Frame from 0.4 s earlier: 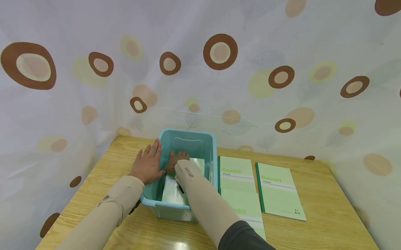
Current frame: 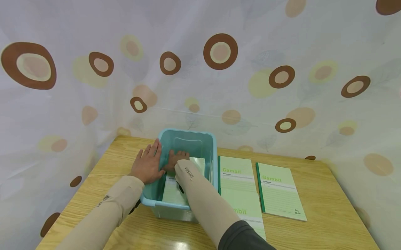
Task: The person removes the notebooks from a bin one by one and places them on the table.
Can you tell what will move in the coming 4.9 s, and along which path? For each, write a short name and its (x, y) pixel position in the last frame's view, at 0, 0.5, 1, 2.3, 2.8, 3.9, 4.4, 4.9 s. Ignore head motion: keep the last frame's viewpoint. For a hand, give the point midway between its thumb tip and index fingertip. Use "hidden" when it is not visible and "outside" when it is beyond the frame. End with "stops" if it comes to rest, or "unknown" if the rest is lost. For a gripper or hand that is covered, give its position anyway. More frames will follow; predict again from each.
light green notebook with dark green spine: (180, 184) (181, 182) (186, 171) (219, 132) (269, 159) (296, 221) (292, 232) (291, 233)
right hand: (173, 158) (174, 155) (173, 139) (211, 97) (257, 126) (276, 185) (267, 194) (267, 198)

